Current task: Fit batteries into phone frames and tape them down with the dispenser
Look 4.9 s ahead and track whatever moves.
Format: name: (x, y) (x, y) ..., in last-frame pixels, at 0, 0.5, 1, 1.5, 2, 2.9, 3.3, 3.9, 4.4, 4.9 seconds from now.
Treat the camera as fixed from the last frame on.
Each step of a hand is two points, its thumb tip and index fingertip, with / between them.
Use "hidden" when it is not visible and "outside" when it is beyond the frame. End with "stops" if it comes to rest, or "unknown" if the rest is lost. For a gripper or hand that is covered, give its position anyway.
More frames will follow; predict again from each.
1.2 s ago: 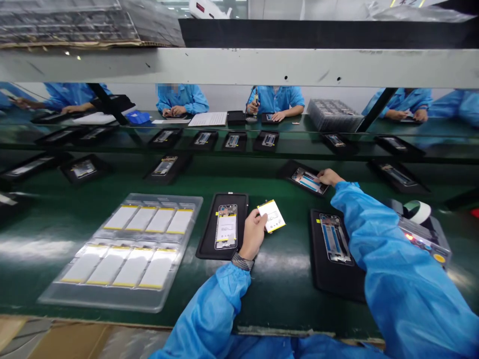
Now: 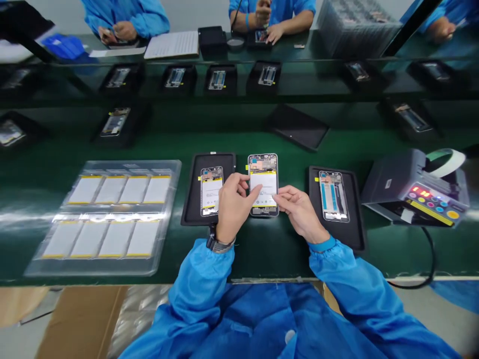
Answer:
open phone frame: (263, 184) (285, 187) (282, 192) (283, 192) (285, 193) (283, 194) (284, 195) (285, 197) stops
white battery with yellow edges: (263, 188) (278, 196) (275, 202) (276, 202) (278, 203) (276, 203) (277, 204) (278, 207) (276, 206) (275, 205)
left hand: (260, 187)/(251, 183) (278, 192)/(270, 192) (279, 187)/(277, 192) (279, 186)/(277, 189) (279, 190)/(276, 195) (279, 188)/(275, 195) (280, 189)/(276, 197) (282, 191)/(277, 196) (279, 190)/(275, 196) (279, 186)/(275, 190)
right hand: (274, 196)/(278, 195) (288, 183)/(289, 182) (285, 189)/(287, 188) (285, 190)/(286, 190) (285, 188)/(289, 192) (287, 189)/(287, 192) (284, 190)/(288, 193) (285, 191)/(290, 197) (284, 192)/(288, 195) (285, 193)/(286, 194)

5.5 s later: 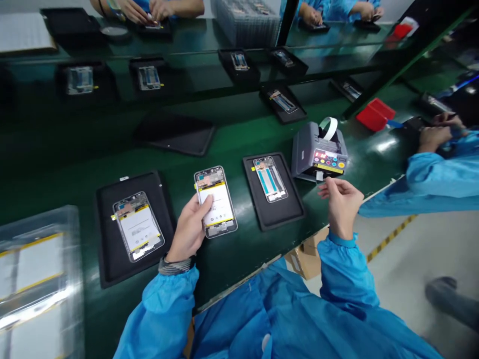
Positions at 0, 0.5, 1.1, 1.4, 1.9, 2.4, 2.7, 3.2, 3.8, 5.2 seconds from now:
open phone frame: (216, 201) (216, 200) (210, 199) (208, 199) (206, 200) (209, 201) (198, 201) (199, 190) (133, 137) (84, 152)
white battery with yellow edges: (216, 204) (217, 202) (212, 201) (210, 201) (208, 202) (210, 202) (200, 203) (203, 195) (138, 137) (86, 154)
small piece of white tape: (320, 176) (319, 177) (261, 203) (225, 215) (221, 216) hidden hidden hidden hidden hidden
left hand: (215, 196)/(215, 190) (221, 202)/(218, 190) (220, 200)/(215, 190) (218, 199)/(212, 190) (217, 199)/(211, 191) (216, 202)/(211, 190) (209, 202)/(205, 190) (206, 184)/(202, 176) (147, 132)/(140, 136) unknown
right hand: (327, 177)/(326, 182) (323, 178)/(322, 184) (269, 202)/(270, 206) (228, 213)/(235, 217) (229, 212)/(234, 216) (221, 210)/(235, 210) (213, 219)/(225, 208) (224, 200)/(228, 190) (239, 183)/(240, 187) unknown

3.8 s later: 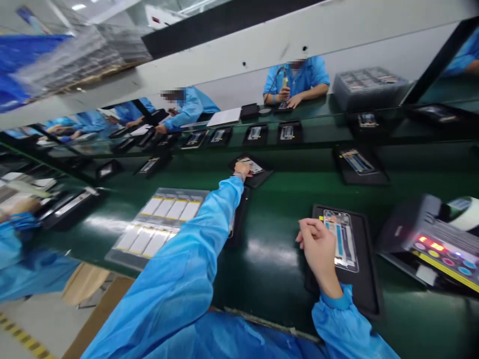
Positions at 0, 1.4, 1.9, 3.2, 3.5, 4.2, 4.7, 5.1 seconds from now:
open phone frame: (251, 167) (231, 170) stops
white battery with yellow edges: (253, 168) (231, 172) stops
open phone frame: (341, 239) hidden (334, 233) (285, 228) (279, 232) (278, 231) (277, 231) (279, 236)
white battery with yellow edges: hidden hidden hidden (282, 231) (277, 237) (277, 237) (277, 237) (278, 242)

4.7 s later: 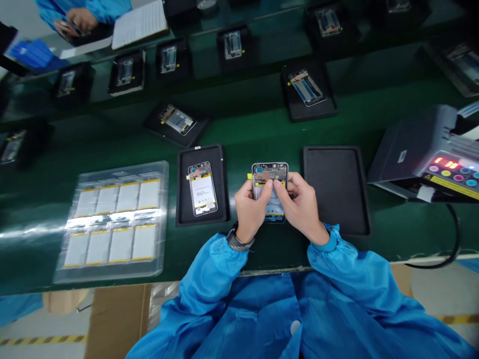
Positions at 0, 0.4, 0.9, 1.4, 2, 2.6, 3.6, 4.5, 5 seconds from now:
open phone frame: (269, 191) (272, 196) (272, 195) (278, 190) (266, 184) (261, 182) (261, 182) (263, 183) (276, 188)
white battery with yellow edges: (272, 199) (274, 204) (274, 202) (278, 198) (268, 186) (263, 185) (262, 184) (265, 186) (277, 190)
small piece of white tape: (426, 193) (426, 193) (426, 193) (426, 193) (426, 193) (425, 199) (275, 198) hidden hidden
left hand: (273, 181)/(269, 183) (275, 183)/(271, 183) (275, 183)/(272, 183) (281, 189)/(276, 180) (264, 179)/(260, 171) (264, 180)/(259, 172) (263, 179)/(260, 172) (266, 182)/(262, 171) (274, 184)/(269, 173)
right hand: (275, 184)/(275, 184) (275, 186)/(280, 189) (276, 185)/(280, 188) (282, 178)/(283, 181) (450, 196)/(440, 209) (423, 203)/(424, 203) (274, 200)/(280, 204) (266, 201)/(274, 200) (277, 199)/(277, 199)

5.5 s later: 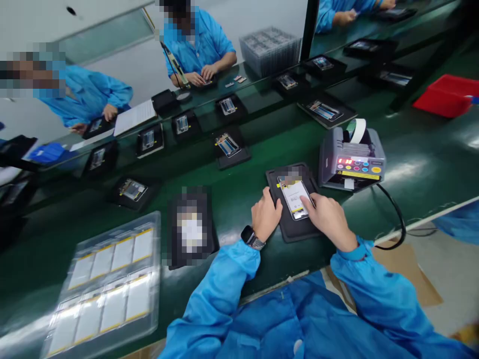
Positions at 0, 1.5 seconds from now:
open phone frame: (295, 195) (191, 156)
white battery with yellow edges: (296, 196) (190, 158)
shallow black tray: (296, 202) (194, 159)
right hand: (302, 198)/(308, 206) (230, 181)/(234, 174)

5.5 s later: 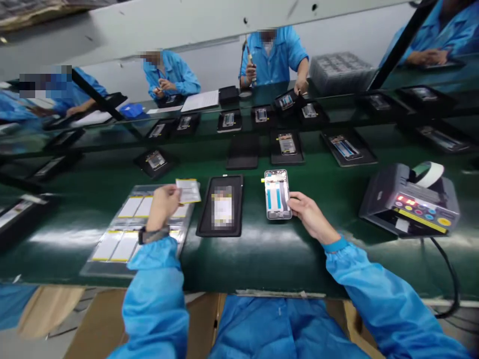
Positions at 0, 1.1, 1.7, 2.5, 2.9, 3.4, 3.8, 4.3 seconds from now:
open phone frame: (277, 194) (282, 198) (282, 208) stops
white battery with yellow edges: (188, 190) (283, 201) (283, 211) stops
left hand: (186, 185)/(187, 193) (282, 197)/(278, 200) (285, 198)/(284, 203) (285, 198)/(285, 203) (284, 198)/(285, 203) (283, 199)/(285, 204) (284, 200)/(283, 205) (284, 200)/(283, 207)
right hand: (286, 202)/(286, 198) (294, 194)/(294, 196) (288, 199)/(285, 201) (287, 199)/(285, 202) (288, 199)/(287, 204) stops

